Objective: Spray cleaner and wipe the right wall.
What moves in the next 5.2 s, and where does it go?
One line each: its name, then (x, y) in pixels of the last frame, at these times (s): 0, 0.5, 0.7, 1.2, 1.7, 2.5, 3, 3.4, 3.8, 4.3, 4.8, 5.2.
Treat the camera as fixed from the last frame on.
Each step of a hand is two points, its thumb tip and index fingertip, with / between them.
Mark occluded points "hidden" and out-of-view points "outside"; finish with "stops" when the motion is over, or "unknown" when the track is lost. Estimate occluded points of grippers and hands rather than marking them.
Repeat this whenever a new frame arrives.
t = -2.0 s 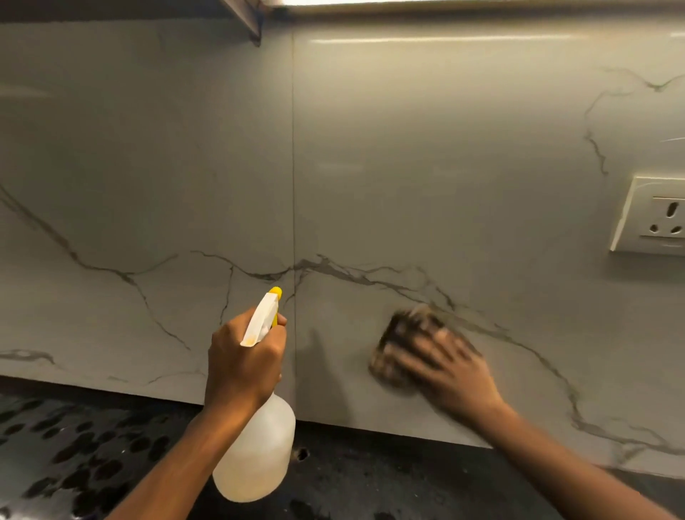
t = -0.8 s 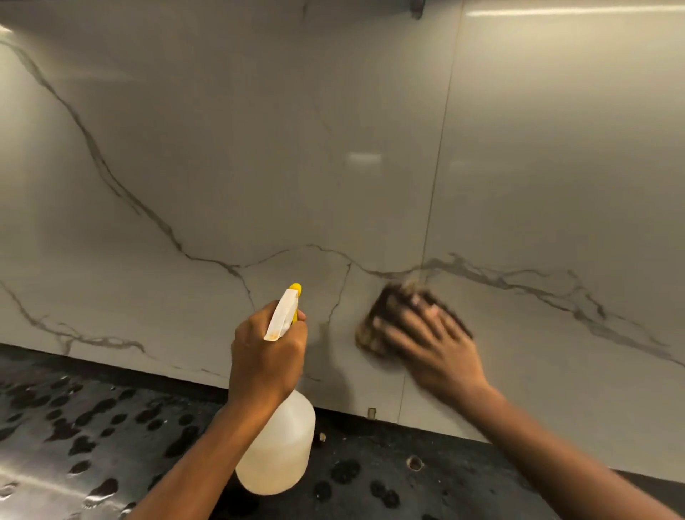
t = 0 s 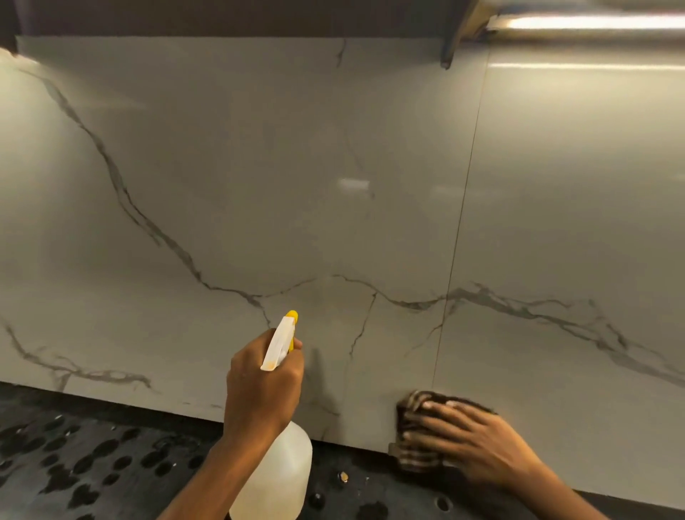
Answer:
white spray bottle with yellow nozzle: (278, 452) (356, 392) (399, 387) (421, 420) (461, 443) (378, 458) (304, 446) (275, 431) (322, 394) (416, 414) (519, 459) (561, 509)
dark checked cloth: (428, 427) (487, 123) (518, 117) (593, 229) outside (576, 168) (420, 268) (399, 403) (527, 113) outside outside outside
left hand: (293, 347)/(300, 357) (366, 282)/(363, 296) (411, 280)/(403, 293) (429, 310)/(421, 324) (462, 331)/(462, 335) (366, 341)/(382, 354) (312, 326)/(315, 343) (294, 322)/(302, 335) (340, 282)/(342, 296) (425, 310)/(431, 316) (514, 349)/(513, 351) (553, 394)/(541, 402)
right hand: (448, 448)/(407, 418) (465, 164)/(469, 113) (514, 159)/(512, 112) (566, 257)/(571, 219) outside (533, 210)/(554, 159) (425, 293)/(403, 265) (418, 413)/(382, 398) (495, 164)/(518, 103) (672, 134)/outside (677, 275)/outside outside/(676, 429)

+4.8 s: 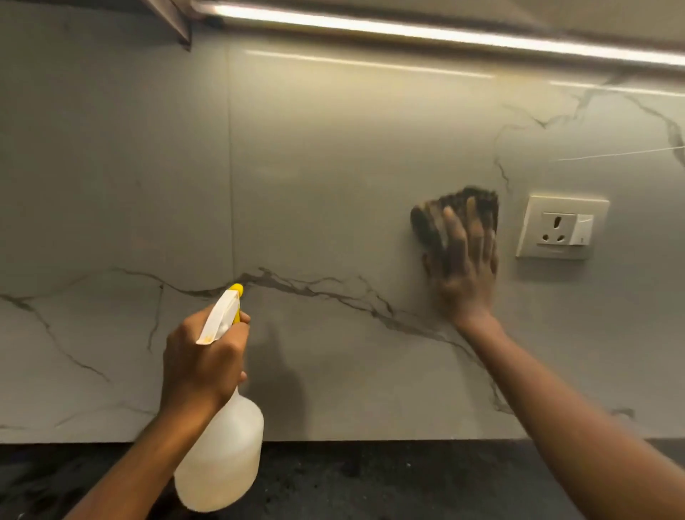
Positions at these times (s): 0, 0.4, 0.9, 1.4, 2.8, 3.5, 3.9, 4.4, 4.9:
white spray bottle with yellow nozzle: (226, 427) (272, 463) (282, 468) (224, 465) (71, 453) (57, 467) outside outside hidden
dark checked cloth: (456, 220) (449, 386) (495, 332) (394, 239) (415, 176) (265, 236) (233, 404) (22, 412) outside
left hand: (238, 325)/(252, 326) (283, 362)/(288, 370) (292, 369)/(303, 369) (238, 357)/(247, 364) (99, 341)/(121, 346) (88, 351)/(103, 362) outside outside outside
right hand: (431, 246)/(452, 212) (455, 403)/(440, 374) (498, 355)/(481, 326) (390, 267)/(381, 234) (389, 176)/(424, 157) (270, 266)/(249, 230) (249, 433)/(206, 414) (51, 461)/outside outside

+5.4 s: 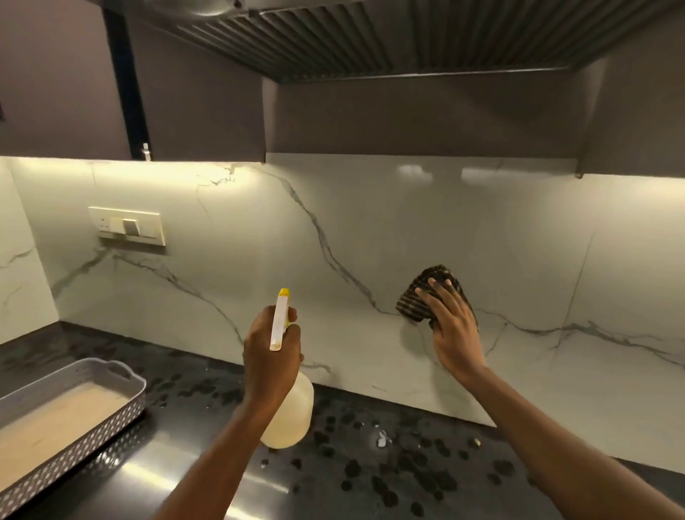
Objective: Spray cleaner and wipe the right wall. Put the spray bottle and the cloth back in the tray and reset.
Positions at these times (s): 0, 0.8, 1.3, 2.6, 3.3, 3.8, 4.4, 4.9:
white spray bottle with yellow nozzle: (291, 391) (271, 308) (283, 323) (341, 402) (171, 393) outside outside outside
dark checked cloth: (430, 294) (431, 189) (391, 205) (458, 364) (285, 343) (132, 347) (64, 390) (67, 403)
left hand: (289, 326)/(296, 317) (276, 269)/(284, 261) (288, 279)/(296, 273) (341, 350)/(346, 346) (172, 324)/(163, 330) outside outside outside
right hand: (435, 325)/(422, 289) (418, 201)/(424, 180) (377, 223)/(378, 201) (469, 385)/(443, 365) (298, 368)/(275, 342) (149, 370)/(127, 344) (71, 401)/(64, 383) (58, 417)/(69, 396)

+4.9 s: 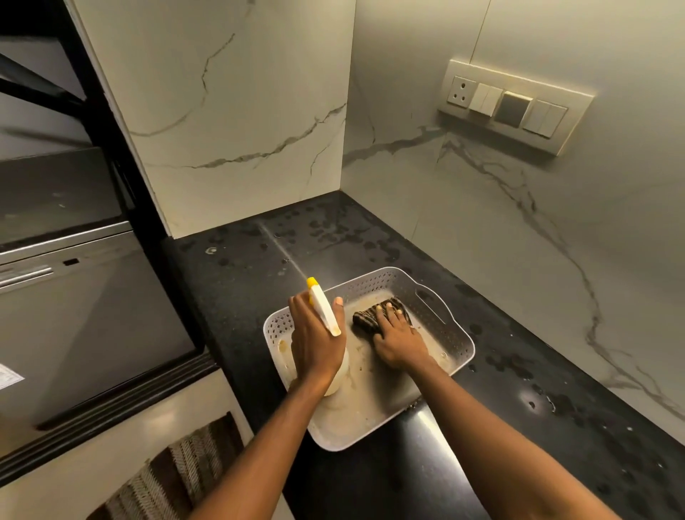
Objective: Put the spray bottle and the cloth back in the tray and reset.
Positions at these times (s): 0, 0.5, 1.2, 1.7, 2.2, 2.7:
white spray bottle with yellow nozzle: (327, 356) (316, 266) stops
dark checked cloth: (379, 315) (391, 329) stops
grey perforated plastic tray: (367, 357) (367, 357) (368, 355) (326, 295) (312, 247) (318, 219)
left hand: (340, 298)/(320, 297) (332, 368)/(287, 321) (310, 404)/(297, 390) (269, 324)/(266, 317) (271, 269)/(267, 260) (290, 239)/(283, 232)
right hand: (376, 331)/(379, 306) (435, 338)/(434, 327) (407, 387)/(416, 375) (363, 319)/(367, 314) (351, 258)/(354, 252) (356, 228)/(359, 221)

